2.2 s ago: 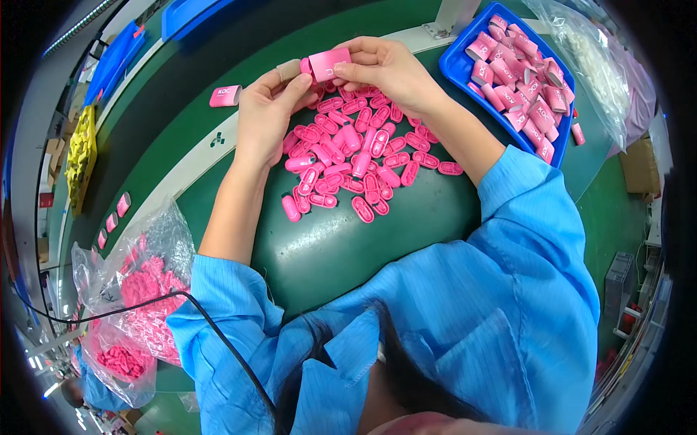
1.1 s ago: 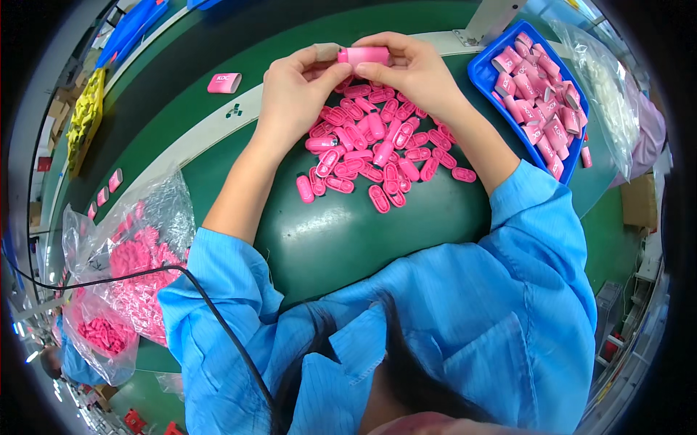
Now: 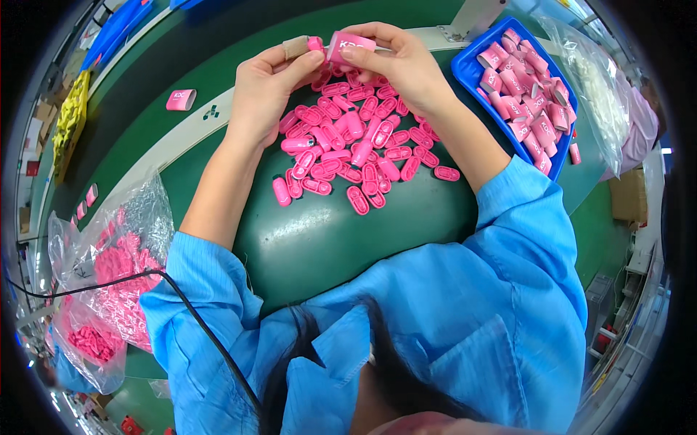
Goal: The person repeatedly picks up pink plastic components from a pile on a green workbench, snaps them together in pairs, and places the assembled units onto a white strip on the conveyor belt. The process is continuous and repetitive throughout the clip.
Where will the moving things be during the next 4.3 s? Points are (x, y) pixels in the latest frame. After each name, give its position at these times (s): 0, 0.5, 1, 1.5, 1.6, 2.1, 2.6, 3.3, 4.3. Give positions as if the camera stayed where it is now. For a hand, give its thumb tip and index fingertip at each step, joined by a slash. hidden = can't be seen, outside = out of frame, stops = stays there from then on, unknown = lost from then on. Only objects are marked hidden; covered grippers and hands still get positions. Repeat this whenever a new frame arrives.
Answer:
pink KDC shell: (352, 48) (336, 59) (395, 37) (334, 20) (319, 7) (310, 13) stops
pink KDC shell: hidden hidden hidden hidden hidden hidden (507, 74) (349, 46) (359, 54)
pink oval end cap: hidden hidden hidden hidden hidden (328, 82) (318, 66) (311, 51) (333, 53)
left hand: (319, 53)/(320, 44) (325, 61)/(324, 50) (307, 66)/(295, 40) (307, 74)/(283, 37) (290, 66)/(267, 31) (326, 85)/(318, 82) (320, 73)/(322, 56) (312, 53)/(313, 45) (336, 61)/(333, 53)
right hand: (347, 55)/(340, 38) (355, 63)/(348, 45) (328, 68)/(332, 51) (308, 51)/(315, 41) (298, 34)/(309, 24) (448, 41)/(448, 36) (503, 83)/(502, 68) (355, 47)/(349, 39) (364, 60)/(356, 48)

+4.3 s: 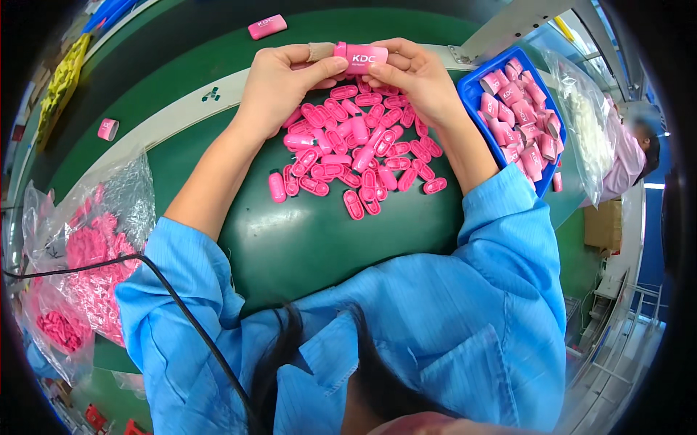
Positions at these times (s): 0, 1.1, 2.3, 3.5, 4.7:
pink KDC shell: (366, 58) (355, 61) (188, 60) stops
pink KDC shell: hidden hidden (467, 71) (356, 61) (301, 24)
left hand: (343, 61)/(339, 52) (339, 69)/(335, 53) (337, 81)/(339, 64) (337, 67)/(331, 44) (328, 67)/(340, 55)
right hand: (369, 65)/(362, 51) (364, 72)/(362, 48) (459, 74)/(465, 67) (365, 65)/(360, 48) (478, 65)/(483, 57)

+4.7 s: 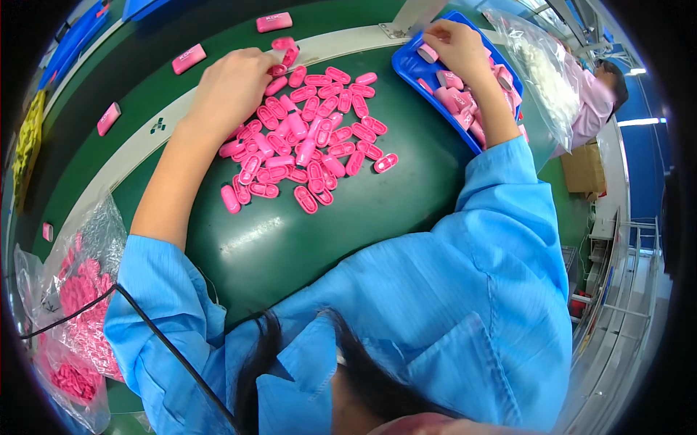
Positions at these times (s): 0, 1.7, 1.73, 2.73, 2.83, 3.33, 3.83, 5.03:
pink KDC shell: (428, 51) (276, 56) (275, 57) (286, 19) stops
pink KDC shell: hidden hidden hidden hidden hidden (356, 40) (302, 45) (291, 43)
pink oval end cap: (277, 70) (259, 59) (259, 60) hidden hidden hidden hidden hidden
pink oval end cap: hidden hidden hidden (220, 66) (220, 66) (257, 88) hidden (254, 69)
left hand: (264, 74)/(274, 60) (261, 68)/(257, 51) (263, 69)/(257, 51) (217, 65)/(209, 65) (216, 66)/(210, 63) (265, 94)/(261, 77) (268, 89)/(268, 76) (258, 76)/(250, 72)
right hand: (417, 37)/(421, 28) (286, 61)/(281, 48) (287, 62)/(283, 47) (332, 17)/(342, 5) (396, 26)/(405, 15) (357, 36)/(370, 26) (309, 49)/(310, 36) (294, 48)/(290, 42)

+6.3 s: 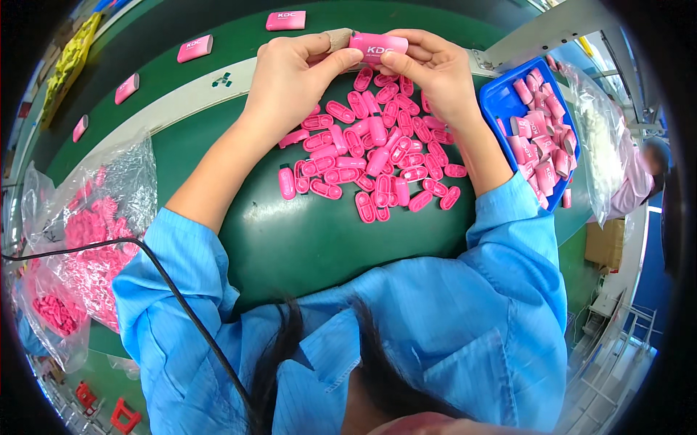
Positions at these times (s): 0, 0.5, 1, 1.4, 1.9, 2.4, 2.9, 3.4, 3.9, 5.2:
pink KDC shell: (379, 47) (373, 48) (369, 2) (351, 3) stops
pink KDC shell: hidden hidden hidden (528, 85) (529, 89) (365, 41) (365, 41) (377, 16) (364, 15) (364, 15)
pink oval end cap: hidden hidden hidden (355, 68) (352, 49) (339, 36) hidden hidden hidden hidden
pink oval end cap: hidden hidden hidden hidden hidden hidden hidden (373, 59) (359, 52) (331, 37)
left hand: (357, 55)/(347, 36) (356, 58)/(351, 41) (350, 56)/(342, 42) (356, 69)/(361, 52) (352, 54)/(357, 43) (339, 42)/(341, 31) (339, 51)/(333, 34) (337, 38)/(344, 7) (365, 62)/(367, 39) (331, 42)/(335, 35)
right hand: (388, 55)/(384, 36) (382, 57)/(379, 38) (375, 6)/(378, 4) (521, 83)/(525, 69) (518, 92)/(533, 80) (368, 50)/(364, 38) (370, 52)/(367, 37) (375, 18)/(383, 11) (563, 90)/(571, 85) (359, 48)/(351, 30)

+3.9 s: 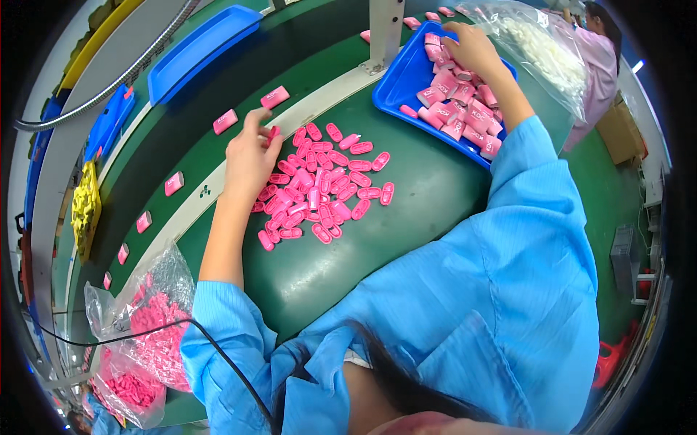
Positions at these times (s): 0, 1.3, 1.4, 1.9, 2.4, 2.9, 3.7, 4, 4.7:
pink KDC shell: hidden (248, 130) (254, 125) (250, 140) (245, 147) (270, 96) (255, 110) stops
pink KDC shell: hidden (319, 60) (319, 60) (319, 60) (319, 60) (319, 60) (289, 77) (281, 83) (255, 130)
pink oval end cap: (272, 135) (245, 140) (246, 139) (249, 142) hidden hidden hidden hidden hidden
pink oval end cap: hidden hidden hidden hidden hidden hidden hidden (261, 158) (242, 135)
left hand: (281, 138)/(272, 122) (246, 144)/(249, 135) (245, 142)/(248, 134) (258, 150)/(251, 140) (256, 150)/(238, 132) (244, 184)/(247, 167) (269, 147)/(260, 142) (266, 158)/(253, 140) (245, 141)/(248, 134)
right hand: (441, 36)/(447, 25) (263, 137)/(256, 126) (273, 125)/(268, 113) (269, 134)/(263, 128) (266, 143)/(260, 128) (281, 89)/(284, 70) (310, 62)/(321, 55) (286, 90)/(292, 81) (262, 127)/(258, 120)

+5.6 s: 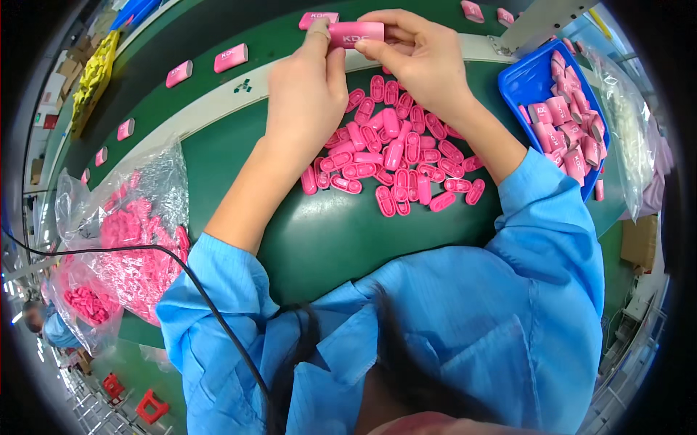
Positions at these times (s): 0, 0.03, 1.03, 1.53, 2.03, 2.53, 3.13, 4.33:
pink KDC shell: (356, 35) (357, 33) (369, 8) stops
pink KDC shell: (472, 11) (472, 11) (400, 15) (374, 44) (374, 43) (367, 47) (371, 14) (344, 17)
pink KDC shell: (505, 16) (505, 16) (505, 16) (505, 16) (505, 16) (505, 16) (505, 16) (369, 46)
pink oval end cap: hidden hidden (323, 53) (339, 39) (343, 42) hidden hidden hidden
left hand: (338, 51)/(326, 24) (336, 51)/(326, 22) (327, 61)/(325, 39) (343, 48)/(336, 26) (351, 53)/(345, 35) (352, 62)/(342, 46) (368, 49)/(360, 28) (345, 51)/(337, 34)
right hand: (359, 41)/(360, 20) (362, 38)/(363, 18) (388, 16)/(382, 3) (372, 45)/(366, 36) (374, 48)/(367, 34) (374, 55)/(367, 38) (375, 12)/(376, 8) (371, 45)/(361, 34)

